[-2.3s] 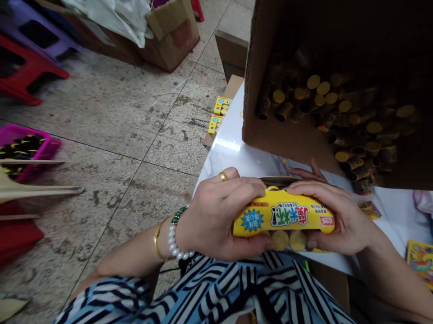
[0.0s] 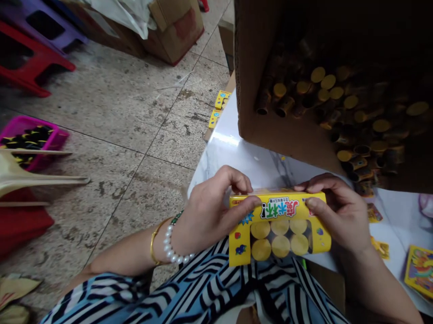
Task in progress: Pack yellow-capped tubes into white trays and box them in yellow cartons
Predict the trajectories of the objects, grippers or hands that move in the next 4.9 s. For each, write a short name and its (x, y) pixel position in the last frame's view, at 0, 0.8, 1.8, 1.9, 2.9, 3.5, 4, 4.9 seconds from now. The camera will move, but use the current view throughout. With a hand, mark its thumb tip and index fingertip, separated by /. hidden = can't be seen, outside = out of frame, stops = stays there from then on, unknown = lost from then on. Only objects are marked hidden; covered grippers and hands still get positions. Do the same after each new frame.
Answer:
filled yellow window carton: (279, 227) (280, 238) (273, 257) (276, 261) (235, 178) (215, 178) (194, 206) (229, 62)
left hand: (253, 200)/(247, 191) (270, 212)/(264, 201) (298, 315)/(300, 217) outside/(299, 227) (216, 182)/(248, 160) (170, 205)/(128, 165) (181, 213)/(187, 164) (226, 77)/(224, 38)
right hand: (310, 200)/(312, 192) (310, 195)/(310, 195) (300, 270)/(305, 195) (312, 275)/(310, 194) (329, 144)/(356, 134) (294, 231)/(318, 194) unknown

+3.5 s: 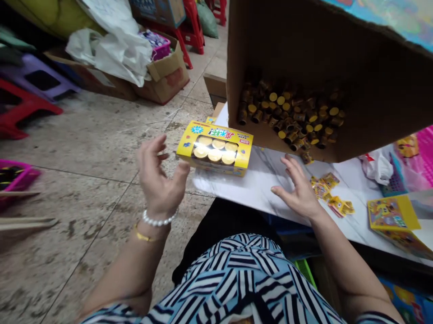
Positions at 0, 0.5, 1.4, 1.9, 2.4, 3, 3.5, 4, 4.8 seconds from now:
filled yellow window carton: (215, 148) (203, 169) (214, 96) (228, 114) (218, 116) stops
open yellow carton with white interior: (395, 221) (395, 221) (395, 221) (395, 221) (395, 221) (395, 221) (406, 214) (244, 192) (269, 204)
left hand: (188, 166)/(166, 138) (192, 182)/(198, 140) (213, 106)/(210, 83) (231, 111)/(231, 104) (188, 124)/(188, 117) (276, 157)/(287, 145) (276, 150)/(277, 147) (246, 266)/(199, 181) (237, 231)/(233, 210)

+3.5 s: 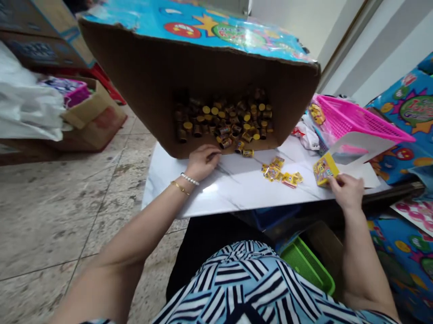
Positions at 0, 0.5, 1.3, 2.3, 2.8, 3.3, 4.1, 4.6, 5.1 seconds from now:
open yellow carton with white interior: (334, 168) (181, 202) (223, 206) (173, 204) (166, 208) (171, 191) stops
yellow-capped tube: hidden hidden hidden (251, 157) (187, 203) (188, 189) (182, 187) (185, 197) (187, 207)
yellow-capped tube: hidden hidden hidden hidden hidden hidden (185, 175) (185, 192) (172, 205)
left hand: (220, 156)/(222, 153) (163, 259)/(67, 200) (190, 242)/(165, 221) (179, 228)/(149, 230) (181, 209)/(153, 212) (155, 201)/(137, 208) (176, 198)/(148, 202) unknown
right hand: (334, 178)/(340, 182) (222, 229)/(219, 230) (250, 212)/(249, 211) (254, 162)/(253, 153) (192, 197)/(189, 198) (206, 172)/(209, 175) (195, 176)/(184, 172) (191, 193)/(179, 189) (186, 200)/(168, 202)

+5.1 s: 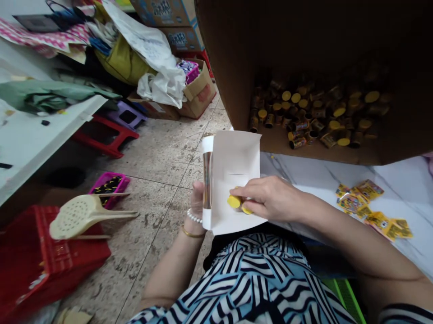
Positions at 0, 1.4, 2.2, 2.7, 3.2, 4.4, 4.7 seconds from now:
open yellow carton with white interior: (233, 180) (249, 163) (241, 184) (254, 195) (255, 198) (251, 188) (249, 186)
yellow-capped tube: (246, 209) (265, 171) (252, 193) (262, 203) (269, 211) (261, 203) (260, 201)
yellow-capped tube: (234, 202) (255, 168) (244, 179) hidden hidden (257, 191) (256, 189)
left hand: (198, 184)/(241, 179) (242, 170)/(227, 170) (223, 199)/(217, 189) (258, 209)/(240, 193) (249, 237)/(233, 209) (242, 233)/(228, 202) (238, 239)/(228, 202)
right hand: (247, 202)/(232, 196) (293, 141)/(288, 133) (304, 150)/(311, 142) (253, 188)/(248, 182) (259, 193)/(263, 194) (309, 153)/(313, 146) (298, 162)/(303, 157)

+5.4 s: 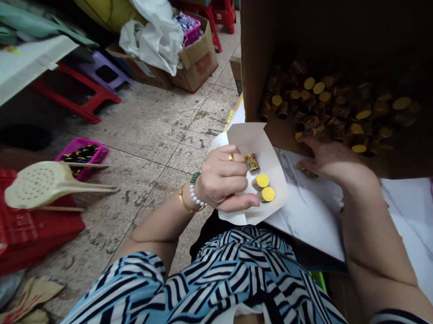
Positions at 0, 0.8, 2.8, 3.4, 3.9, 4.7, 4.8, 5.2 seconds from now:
open yellow carton with white interior: (252, 175) (257, 195) (279, 200) (272, 198) (269, 193) (255, 193) (254, 199) (266, 197)
yellow-capped tube: (267, 194) (263, 216) (291, 218) (284, 215) (284, 216) (269, 209) (266, 217) (276, 210)
yellow-capped tube: (261, 182) (260, 200) (287, 204) (279, 201) (278, 201) (264, 195) (262, 203) (271, 196)
yellow-capped tube: (252, 163) (256, 179) (286, 191) (268, 188) (266, 186) (261, 182) (259, 189) (268, 181)
yellow-capped tube: hidden (275, 151) (271, 175) (269, 177) (264, 175) (255, 171) (255, 176) (267, 169)
yellow-capped tube: hidden hidden hidden hidden hidden hidden (324, 140) (270, 157)
left hand: (261, 206)/(234, 193) (263, 235)/(231, 215) (281, 232)/(252, 218) (276, 228)/(245, 217) (268, 227)/(252, 201) (255, 213)/(232, 208) (256, 216)/(229, 211) (278, 214)/(250, 207)
right hand: (301, 161)/(302, 143) (279, 160)/(279, 139) (276, 172)/(271, 178) (271, 177)/(265, 176) (262, 176)/(260, 180) (315, 147)/(320, 138) (319, 147)/(318, 138) (282, 159)/(274, 156)

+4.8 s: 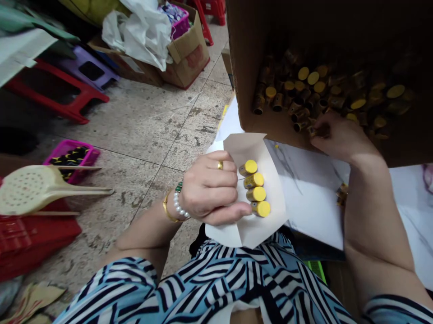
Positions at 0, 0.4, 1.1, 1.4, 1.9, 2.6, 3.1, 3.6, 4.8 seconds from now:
open yellow carton with white interior: (249, 191) (261, 189) (260, 184) (258, 185) (255, 186) (255, 184) (244, 184) (235, 164) (242, 171)
yellow-capped tube: (262, 209) (271, 201) (271, 197) (268, 199) (264, 200) (264, 201) (261, 190) (257, 179) (261, 183)
yellow-capped tube: (257, 194) (266, 187) (266, 184) (264, 186) (260, 187) (262, 188) (256, 179) (250, 169) (255, 171)
yellow-capped tube: (254, 181) (263, 172) (262, 172) (260, 173) (256, 175) (257, 176) (255, 173) (244, 157) (248, 160)
yellow-capped tube: (249, 167) (261, 160) (258, 161) (256, 162) (253, 163) (253, 165) (252, 162) (236, 146) (241, 148)
yellow-capped tube: (319, 131) (264, 148) (258, 148) (256, 149) (253, 149) (248, 153) (248, 149) (229, 133) (233, 135)
yellow-capped tube: hidden hidden hidden hidden (272, 154) (283, 145) (266, 165) (247, 188) (253, 193)
left hand: (251, 208)/(225, 204) (273, 204)/(245, 199) (265, 203)/(235, 198) (258, 207)/(231, 200) (260, 207)/(232, 200) (256, 207)/(228, 196) (250, 210)/(230, 201) (246, 202)/(221, 195) (252, 210)/(226, 201)
right hand: (314, 138)/(313, 129) (276, 149)/(268, 146) (303, 126)/(296, 119) (305, 132)/(298, 124) (271, 162)/(268, 153) (275, 147)/(261, 130) (242, 225)/(250, 215) unknown

